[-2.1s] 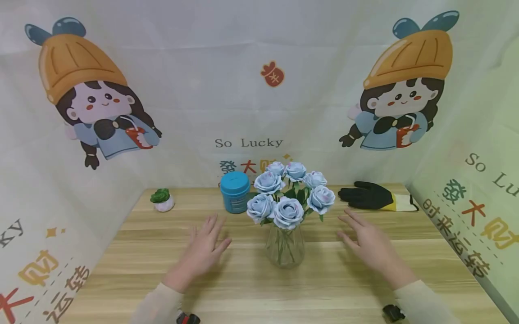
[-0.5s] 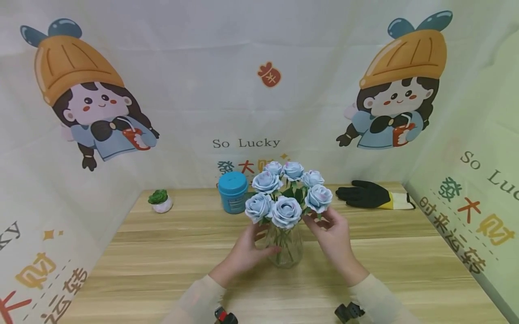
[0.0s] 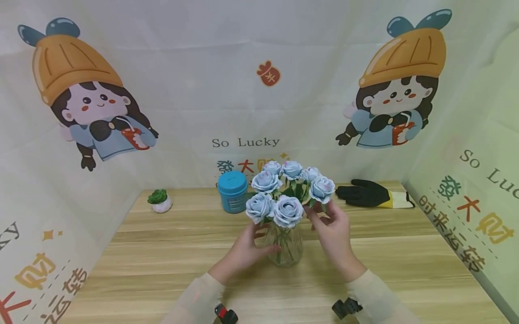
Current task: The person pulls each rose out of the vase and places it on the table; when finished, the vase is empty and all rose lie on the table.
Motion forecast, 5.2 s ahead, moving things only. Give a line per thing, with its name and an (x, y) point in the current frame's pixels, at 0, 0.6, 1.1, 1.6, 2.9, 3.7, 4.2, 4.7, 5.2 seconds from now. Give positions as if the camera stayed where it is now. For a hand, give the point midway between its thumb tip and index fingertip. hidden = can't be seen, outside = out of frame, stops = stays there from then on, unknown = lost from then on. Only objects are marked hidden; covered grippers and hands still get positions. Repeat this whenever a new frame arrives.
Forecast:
light blue rose: (322, 189) (331, 172) (338, 157) (358, 136) (392, 157) (403, 201) (402, 214) (399, 218) (397, 218)
right hand: (299, 204) (306, 188) (313, 177) (327, 162) (374, 181) (394, 216) (394, 226) (393, 229) (390, 225)

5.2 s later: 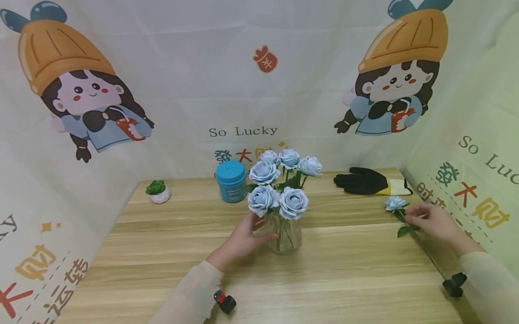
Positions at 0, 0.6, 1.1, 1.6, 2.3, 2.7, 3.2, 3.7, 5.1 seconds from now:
light blue rose: (294, 203) (294, 203) (294, 203) (291, 201) (287, 181) (288, 177) (288, 175) (308, 160) (391, 105)
right hand: (388, 212) (341, 210) (304, 213) (287, 215) (283, 200) (280, 193) (281, 190) (289, 180) (350, 136)

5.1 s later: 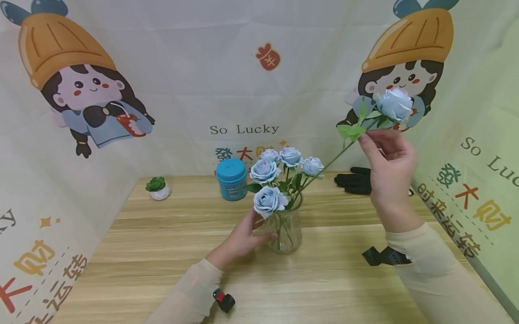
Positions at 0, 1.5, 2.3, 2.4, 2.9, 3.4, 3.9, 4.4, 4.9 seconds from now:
light blue rose: (394, 105) (371, 194) (368, 206) stops
light blue rose: (312, 167) (312, 167) (312, 167) (312, 167) (312, 167) (312, 167) (312, 167) (313, 167) (320, 151)
right hand: (353, 136) (365, 210) (362, 218) (362, 219) (352, 211) (319, 197) (296, 189) (293, 189) (299, 175)

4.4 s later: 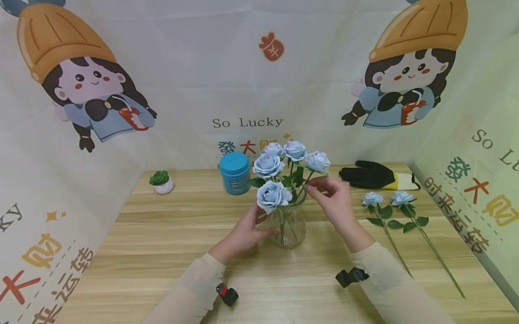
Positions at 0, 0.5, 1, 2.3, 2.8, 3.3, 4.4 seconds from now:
light blue rose: (318, 161) (324, 145) (348, 119) (393, 109) (364, 150) (350, 182) (348, 196)
right hand: (297, 183) (303, 169) (320, 148) (361, 142) (350, 176) (342, 200) (339, 209)

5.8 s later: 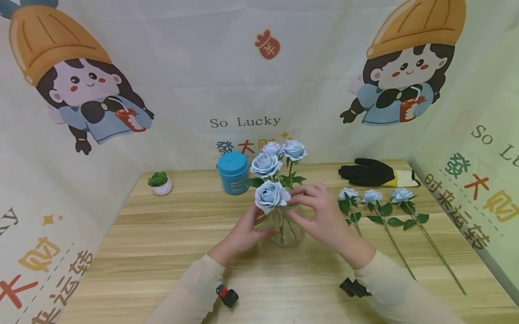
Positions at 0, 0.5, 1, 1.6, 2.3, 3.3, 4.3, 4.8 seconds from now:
light blue rose: (272, 196) (269, 182) (266, 181) (276, 166) (299, 141) (382, 93) (334, 166) (321, 185)
right hand: (278, 207) (271, 196) (272, 191) (278, 183) (289, 165) (344, 130) (326, 189) (315, 203)

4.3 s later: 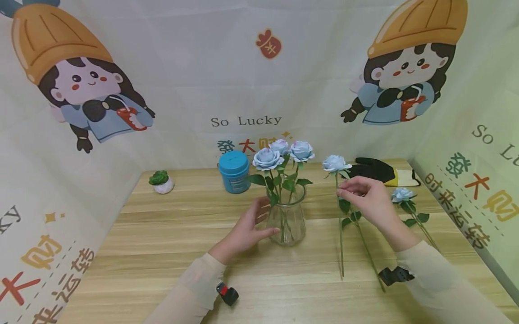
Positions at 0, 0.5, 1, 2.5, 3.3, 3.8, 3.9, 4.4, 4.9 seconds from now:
light blue rose: (335, 165) (321, 184) (317, 194) stops
right hand: (326, 188) (316, 202) (311, 207) (288, 202) (282, 201) stops

